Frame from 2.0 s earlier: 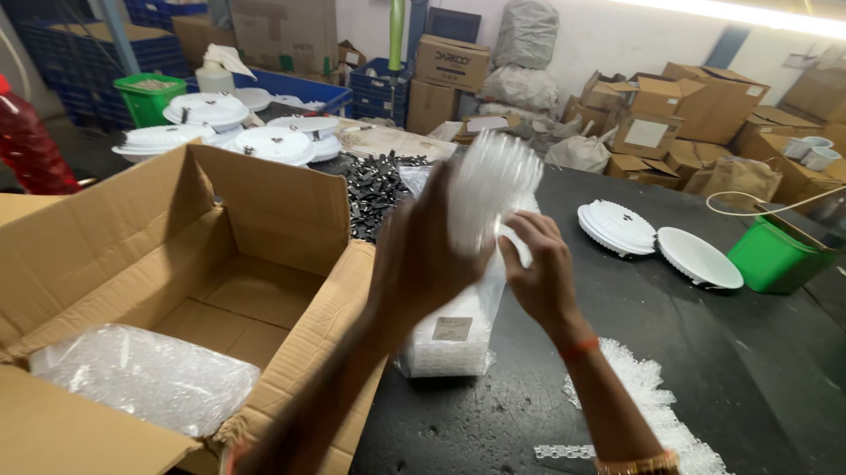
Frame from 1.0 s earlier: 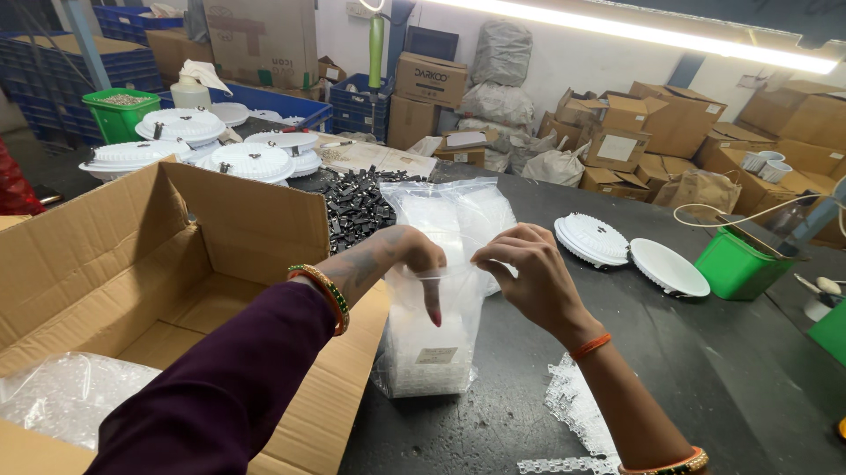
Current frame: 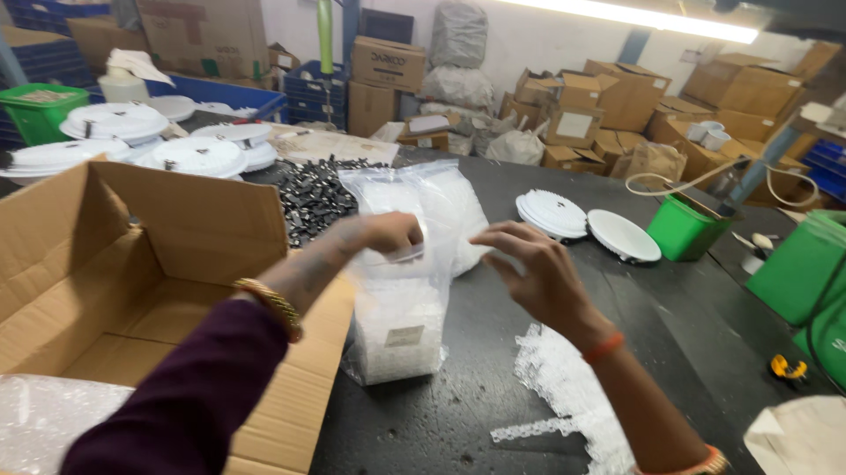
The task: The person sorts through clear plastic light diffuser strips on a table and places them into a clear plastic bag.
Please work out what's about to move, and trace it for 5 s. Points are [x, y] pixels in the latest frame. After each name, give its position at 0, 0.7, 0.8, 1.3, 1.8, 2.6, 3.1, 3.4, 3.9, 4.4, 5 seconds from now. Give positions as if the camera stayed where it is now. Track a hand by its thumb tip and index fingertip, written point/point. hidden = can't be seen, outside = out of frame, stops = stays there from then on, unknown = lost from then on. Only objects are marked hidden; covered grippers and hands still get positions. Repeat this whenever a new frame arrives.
bunch of clear diffuser strips: hidden hidden hidden [477, 425] [473, 417] [514, 427] [464, 408] [470, 411] [453, 407] [470, 417] [467, 410]
left hand: [411, 255]/[419, 256] [489, 382]/[499, 377] [485, 404]/[494, 402] [476, 397]/[493, 401] [496, 400]/[501, 399] [526, 430]/[519, 429] [486, 388]/[482, 424] [498, 394]/[495, 393] [448, 378]/[460, 400] [477, 390]/[486, 404] [497, 396]/[491, 397]
right hand: [486, 266]/[472, 249] [632, 393]/[620, 381] [647, 406]/[636, 395] [558, 411]/[551, 396] [527, 396]/[529, 387] [600, 413]/[593, 383] [609, 356]/[595, 355] [530, 379]/[509, 375] [568, 362]/[563, 326] [582, 354]/[583, 342] [514, 413]/[504, 414]

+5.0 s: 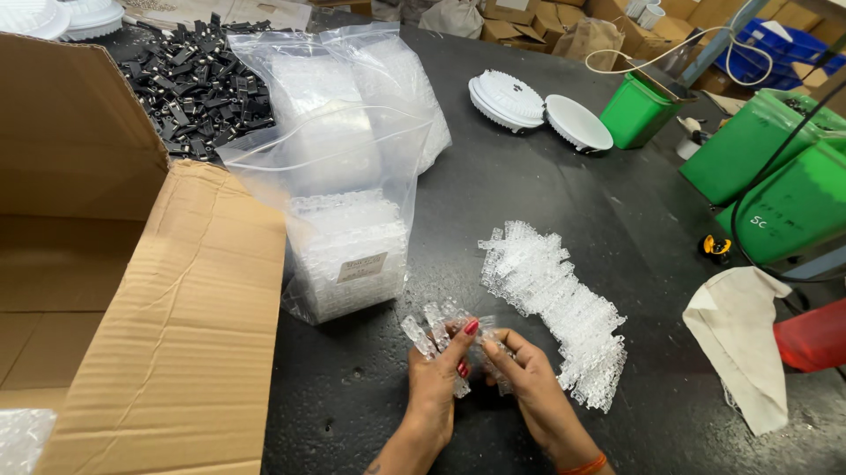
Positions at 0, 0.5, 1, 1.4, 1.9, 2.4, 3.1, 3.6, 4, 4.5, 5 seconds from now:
bunch of clear diffuser strips: [439, 346] [431, 345] [430, 344] [426, 343] [423, 339] [421, 349] [433, 335] [471, 374] [449, 350] [428, 351] [379, 333]
pile of clear diffuser strips: [555, 303] [555, 303] [555, 303] [555, 303] [555, 303] [555, 303] [555, 303] [555, 303] [555, 303] [557, 308] [534, 303]
left hand: [472, 328]/[464, 328] [464, 330]/[448, 334] [449, 320]/[447, 314] [447, 318]/[444, 315] [442, 317]/[443, 314] [432, 322]/[433, 320] [463, 331]/[444, 323] [499, 376]/[486, 330] [480, 346]/[476, 343] [449, 329]/[443, 327] [400, 310]/[399, 311]
right hand: [491, 343]/[477, 343] [489, 354]/[487, 351] [503, 318]/[507, 316] [554, 260]/[555, 245] [543, 270]/[542, 250] [545, 252]/[542, 249] [486, 314]/[462, 299] [485, 349]/[471, 322] [574, 354]/[557, 315] [615, 339]/[624, 314] [547, 417]/[553, 383]

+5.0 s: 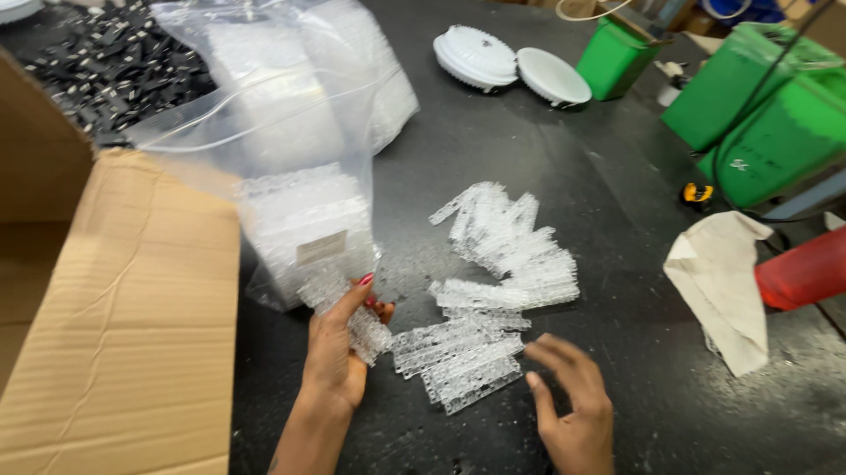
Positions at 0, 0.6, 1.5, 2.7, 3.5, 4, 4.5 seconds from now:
bunch of clear diffuser strips: [345, 310] [403, 429] [394, 415] [418, 350] [398, 333] [368, 334] [365, 339]
left hand: [365, 285]/[365, 286] [426, 396]/[419, 397] [418, 383]/[412, 383] [457, 339]/[445, 335] [427, 327]/[399, 328] [381, 304]/[380, 303] [377, 308]/[376, 308]
right hand: [522, 374]/[527, 341] [534, 378]/[530, 355] [538, 363]/[551, 363] [517, 327]/[482, 316] [439, 381]/[439, 340] [497, 408]/[509, 355] [539, 400]/[544, 386]

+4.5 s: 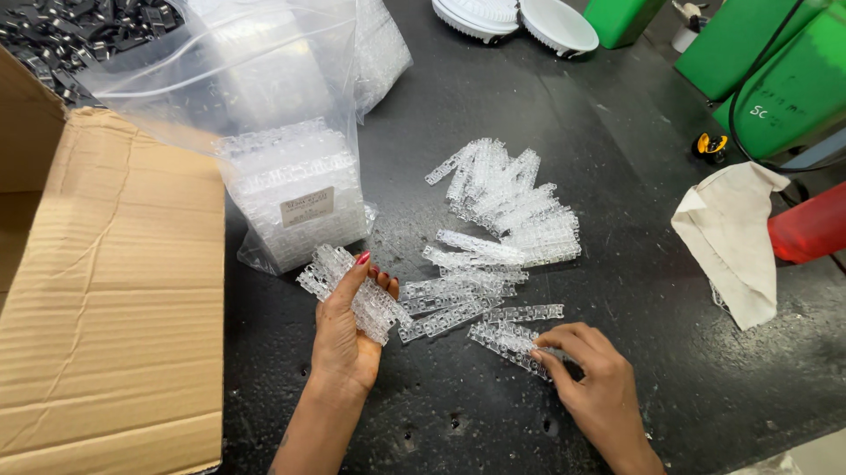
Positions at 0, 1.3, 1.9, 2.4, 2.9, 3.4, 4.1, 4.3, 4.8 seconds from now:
bunch of clear diffuser strips: [354, 296] [392, 309] [429, 316] [425, 315] [467, 330] [330, 286] [381, 332] [369, 323] [390, 301]
left hand: [365, 264]/[365, 265] [414, 282]/[412, 281] [473, 309]/[437, 294] [446, 295]/[445, 288] [487, 320]/[490, 304] [351, 260]/[350, 251] [407, 309]/[393, 298] [393, 302]/[385, 290] [411, 281]/[399, 267]
right hand: [536, 355]/[542, 341] [577, 309]/[550, 299] [489, 311]/[481, 303] [498, 321]/[488, 303] [520, 333]/[520, 297] [526, 370]/[526, 344] [526, 406]/[539, 359] [531, 412]/[541, 361] [537, 385]/[539, 344]

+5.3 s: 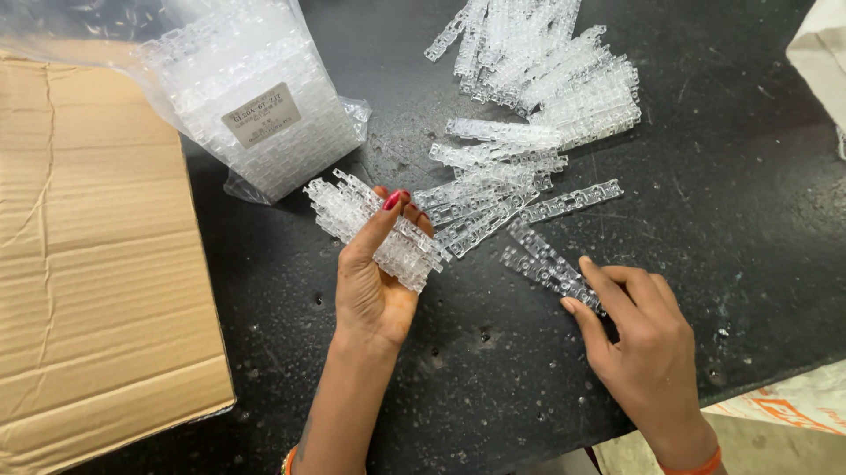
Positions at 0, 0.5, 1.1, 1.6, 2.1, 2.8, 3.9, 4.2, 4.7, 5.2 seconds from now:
bunch of clear diffuser strips: [375, 231] [387, 235] [402, 235] [321, 215] [329, 214] [350, 204] [378, 212] [403, 221] [363, 212] [337, 200]
left hand: [393, 205]/[381, 192] [408, 211]/[396, 196] [417, 215]/[418, 190] [325, 182]/[328, 174] [330, 182]/[330, 174] [352, 178]/[353, 171] [388, 185]/[388, 174] [405, 197]/[410, 186] [365, 208]/[395, 187] [334, 166]/[347, 166]
right hand: [567, 302]/[585, 260] [577, 285]/[590, 252] [450, 251]/[454, 222] [494, 226]/[470, 192] [503, 221]/[501, 211] [526, 193]/[526, 178] [582, 186]/[576, 162] [472, 133]/[455, 112] [360, 209]/[387, 147] [494, 216]/[473, 185]

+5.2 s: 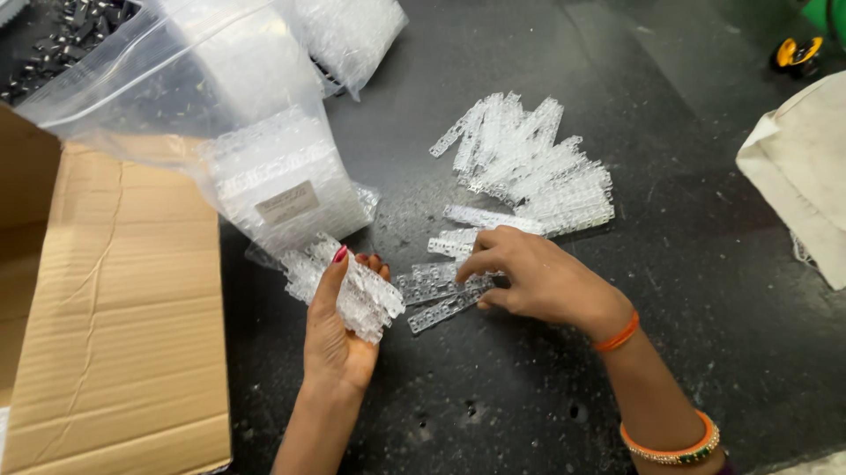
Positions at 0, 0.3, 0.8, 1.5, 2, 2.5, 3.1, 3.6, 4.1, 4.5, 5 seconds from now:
bunch of clear diffuser strips: [342, 288] [334, 290] [333, 294] [327, 295] [382, 311] [322, 294] [349, 297] [382, 302] [379, 298] [416, 318] [426, 302]
left hand: [343, 260]/[353, 258] [347, 265]/[346, 253] [350, 274]/[343, 259] [344, 274]/[337, 259] [409, 287]/[387, 274] [335, 274]/[334, 253] [359, 278]/[359, 254] [418, 293]/[396, 275] [422, 292]/[404, 271] [453, 315]/[434, 279] [460, 319]/[437, 277]
right hand: [479, 307]/[462, 279] [466, 306]/[468, 291] [470, 302]/[467, 289] [474, 306]/[473, 299] [422, 298]/[408, 273] [463, 261]/[458, 238] [510, 210]/[494, 207] [425, 268]/[411, 258] [435, 272]/[408, 262] [389, 304]/[378, 270] [445, 255]/[416, 247]

